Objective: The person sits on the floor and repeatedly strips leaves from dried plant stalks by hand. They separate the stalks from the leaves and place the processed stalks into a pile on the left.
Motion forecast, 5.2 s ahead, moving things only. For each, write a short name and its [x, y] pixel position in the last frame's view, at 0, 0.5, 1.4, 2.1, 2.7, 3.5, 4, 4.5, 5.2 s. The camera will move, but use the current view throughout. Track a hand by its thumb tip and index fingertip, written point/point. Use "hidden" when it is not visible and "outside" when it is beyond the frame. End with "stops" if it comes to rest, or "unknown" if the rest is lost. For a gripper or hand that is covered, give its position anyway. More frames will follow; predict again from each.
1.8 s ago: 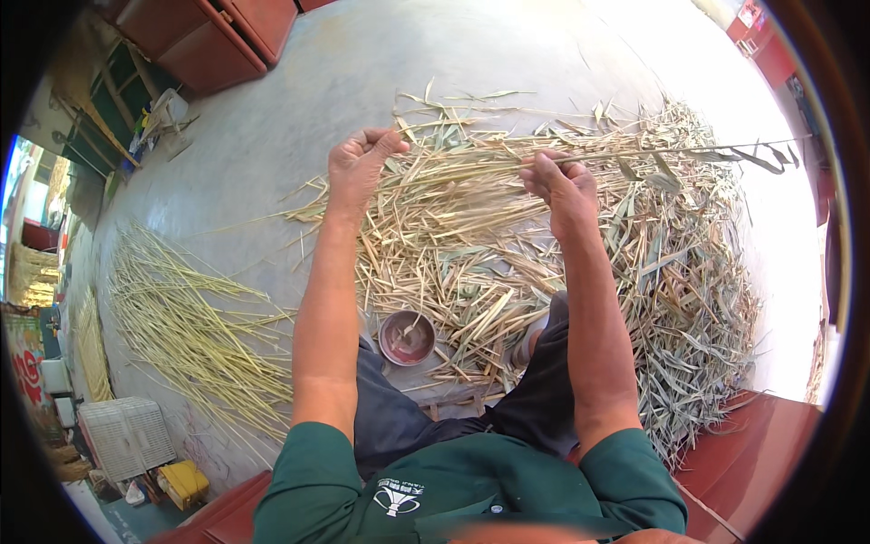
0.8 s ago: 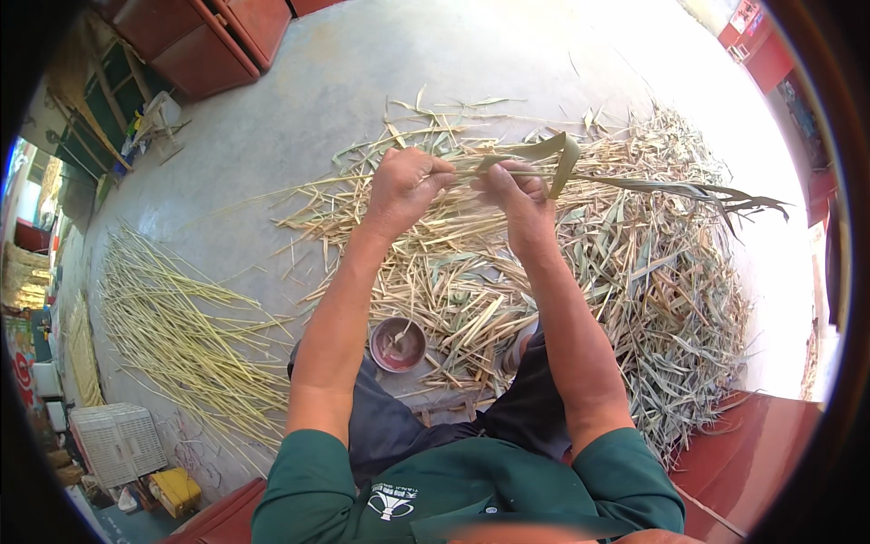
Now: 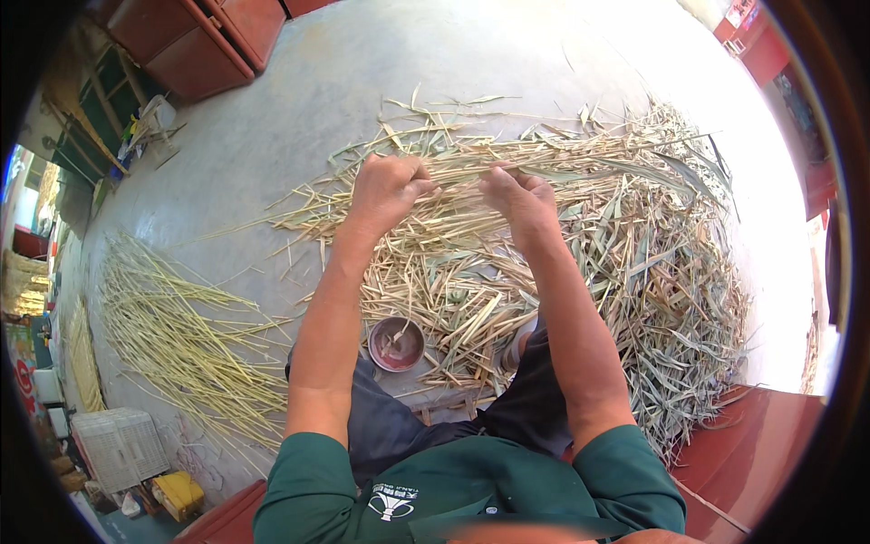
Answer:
dried reed stalk: [465, 178] [469, 174] [464, 186] [471, 173] [459, 193] [458, 188] [435, 191] [232, 305] [251, 450]
left hand: [427, 187]/[422, 182] [459, 187]/[456, 185] [368, 134]/[366, 146] [437, 190]/[434, 185] [450, 202]/[447, 199] [441, 202]/[436, 197] [419, 193]/[412, 190] [275, 299]/[271, 299] [306, 432]/[305, 430]
right hand: [497, 167]/[493, 169] [500, 169]/[495, 166] [512, 172]/[506, 174] [528, 159]/[522, 157] [473, 188]/[473, 180] [493, 178]/[504, 171] [539, 175]/[549, 169] [647, 208]/[640, 209] [497, 226]/[505, 223]

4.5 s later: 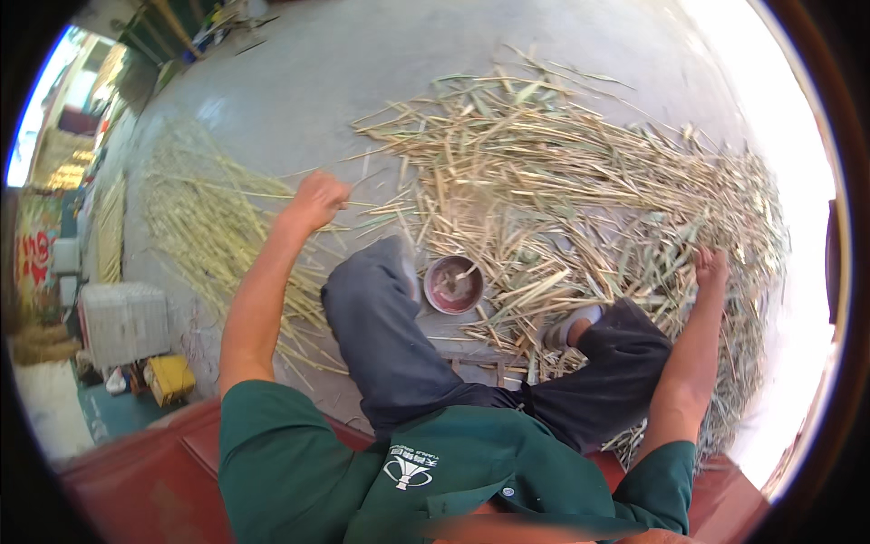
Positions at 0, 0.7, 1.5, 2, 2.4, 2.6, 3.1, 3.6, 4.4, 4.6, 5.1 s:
dried reed stalk: [292, 197] [261, 355] hidden hidden hidden hidden hidden hidden hidden hidden hidden
long yellow dried reed stalk: hidden hidden [657, 158] [677, 174] [652, 181] [635, 171] [597, 148] [590, 165] [600, 132] [593, 136] [589, 139]
left hand: [341, 203]/[337, 202] [324, 349]/[322, 347] [295, 201]/[289, 192] [540, 151]/[538, 140] [564, 140]/[565, 118] [529, 145]/[520, 140] [516, 138]/[506, 128] [477, 81]/[461, 63] [483, 126]/[478, 114] [540, 137]/[540, 123] [528, 99]/[504, 73]
right hand: [715, 247]/[709, 246] [578, 205]/[584, 204] [617, 130]/[618, 131] [593, 148]/[596, 143] [558, 159]/[556, 156] [578, 145]/[574, 146] [618, 147]/[614, 143] [613, 158]/[607, 151] [652, 147]/[646, 148] [634, 142]/[626, 148] [641, 148]/[633, 160]

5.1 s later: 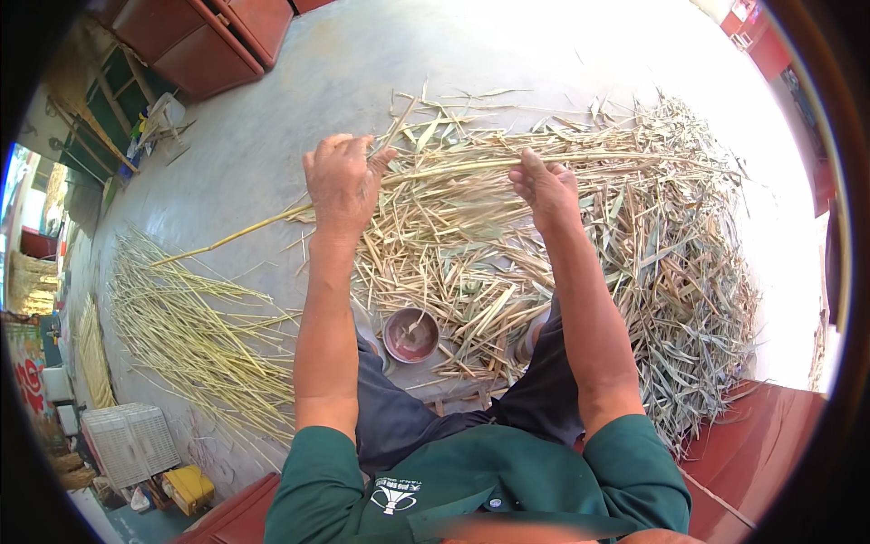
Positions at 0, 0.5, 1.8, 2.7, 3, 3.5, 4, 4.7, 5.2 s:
long yellow dried reed stalk: [476, 163] [489, 163] [492, 182] [478, 177] [483, 172] [490, 168] [509, 168] [497, 167] [497, 168]
left hand: [396, 156]/[370, 141] [393, 148]/[385, 153] [428, 163]/[424, 168] [415, 188]/[406, 185] [421, 175]/[413, 174] [447, 178]/[435, 165] [461, 180]/[454, 172] [482, 183]/[479, 174] [443, 189]/[436, 173]
right hand: [526, 149]/[525, 163] [518, 150]/[515, 163] [522, 165]/[513, 167] [532, 159]/[523, 160] [542, 158]/[530, 156] [534, 155]/[525, 159] [509, 162]/[504, 160] [511, 168]/[504, 160] [543, 154]/[527, 158]

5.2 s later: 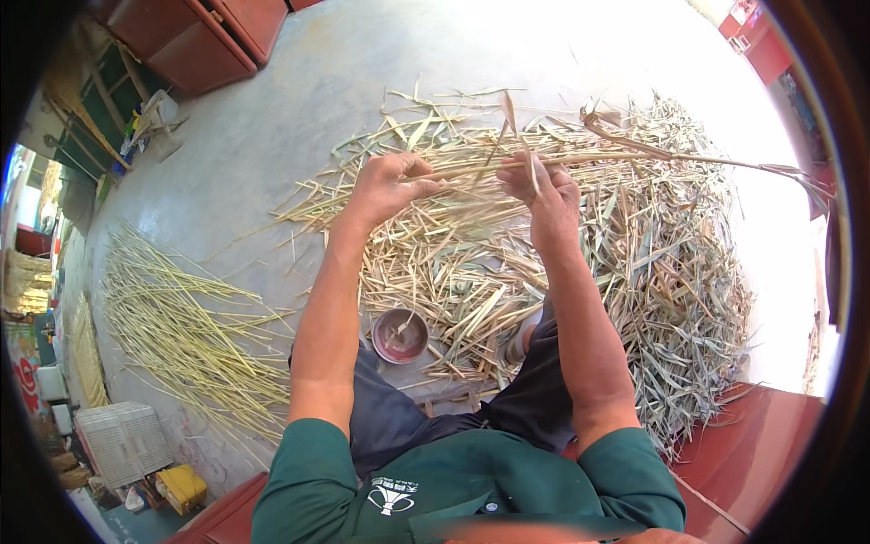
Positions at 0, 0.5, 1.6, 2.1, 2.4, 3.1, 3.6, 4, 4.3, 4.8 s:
long yellow dried reed stalk: [487, 169] [490, 170] [508, 164] [493, 161] [493, 163] [506, 164] [493, 160] [485, 175] [477, 181] [472, 171]
left hand: [432, 189]/[425, 173] [443, 173]/[438, 161] [411, 156]/[390, 140] [445, 175]/[436, 158] [406, 139]/[397, 131] [446, 159]/[430, 150] [394, 179]/[388, 165] [470, 182]/[465, 180] [352, 118]/[352, 121] [436, 179]/[432, 176]
right hand: [534, 155]/[518, 159] [551, 156]/[536, 160] [576, 156]/[561, 151] [572, 153]/[558, 160] [567, 152]/[556, 162] [549, 154]/[535, 164] [554, 154]/[548, 158] [506, 167]/[499, 164] [521, 169]/[516, 166] [530, 158]/[524, 156]

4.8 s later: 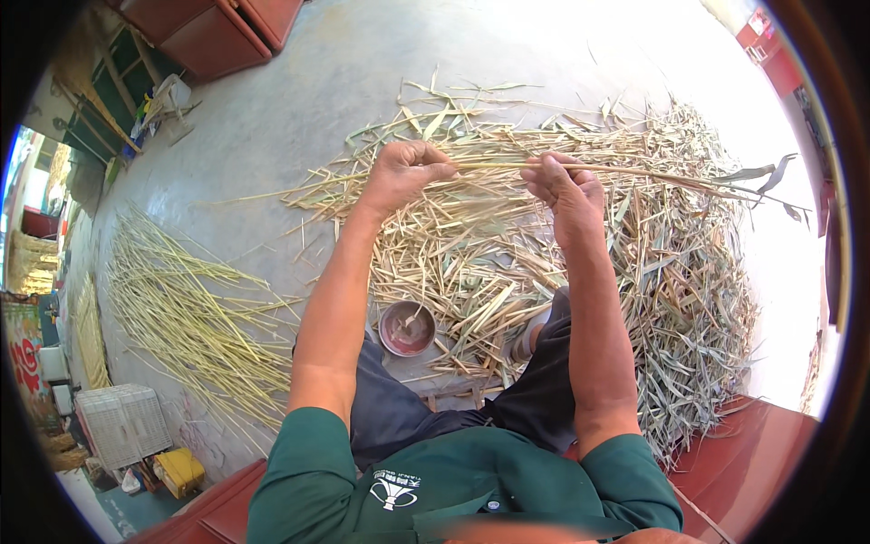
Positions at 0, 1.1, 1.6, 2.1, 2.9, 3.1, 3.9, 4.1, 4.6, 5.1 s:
long yellow dried reed stalk: [489, 166] [493, 151] [501, 163] [478, 152] [477, 163] [477, 162] [479, 158] [459, 178] [465, 176] [474, 166]
left hand: [452, 172]/[448, 169] [422, 146]/[417, 140] [470, 168]/[465, 162] [408, 158]/[404, 152] [436, 172]/[432, 161] [422, 142]/[419, 138] [424, 173]/[420, 168] [489, 182]/[481, 175] [489, 182]/[486, 174] [397, 114]/[392, 113]
right hand: [548, 156]/[542, 154] [560, 148]/[553, 154] [523, 154]/[516, 153] [546, 157]/[538, 150] [542, 160]/[539, 159] [550, 160]/[543, 158] [550, 158]/[544, 159] [525, 171]/[515, 166] [522, 167]/[512, 163] [535, 167]/[526, 162]

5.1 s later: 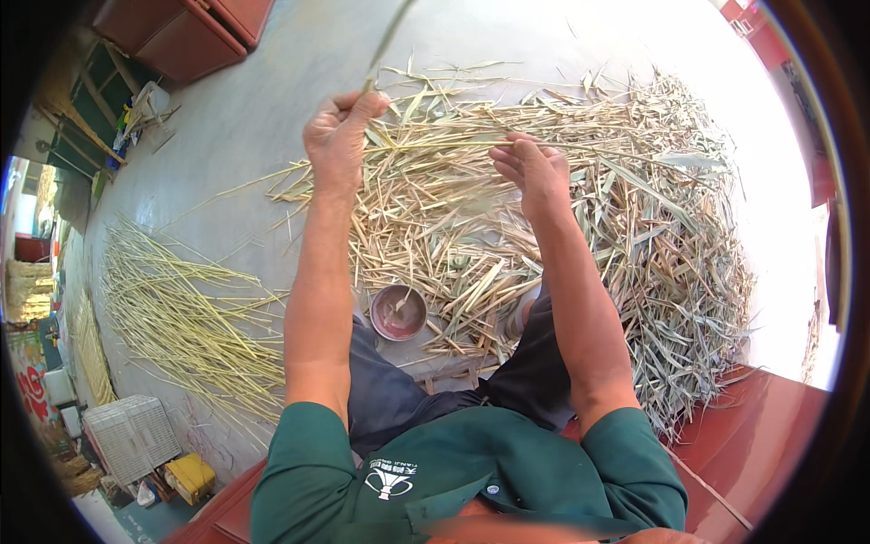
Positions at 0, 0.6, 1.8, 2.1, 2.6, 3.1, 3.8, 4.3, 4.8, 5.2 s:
long yellow dried reed stalk: [455, 144] [471, 141] [468, 148] [456, 147] [456, 151] [460, 140] [439, 153] [423, 155] [407, 140] [392, 165]
left hand: [373, 96]/[369, 95] [458, 155]/[451, 143] [393, 92]/[385, 96] [405, 132]/[394, 125] [422, 172]/[411, 163] [437, 146]/[433, 144] [452, 138]/[449, 136] [458, 160]/[454, 155] [421, 145]/[416, 143] [465, 165]/[460, 159]
right hand: [518, 141]/[509, 138] [517, 134]/[509, 137] [527, 140]/[530, 140] [522, 138]/[524, 137] [538, 133]/[538, 132] [520, 134]/[515, 133] [497, 143]/[476, 149] [497, 143]/[480, 144] [528, 141]/[504, 137] [510, 150]/[489, 152]

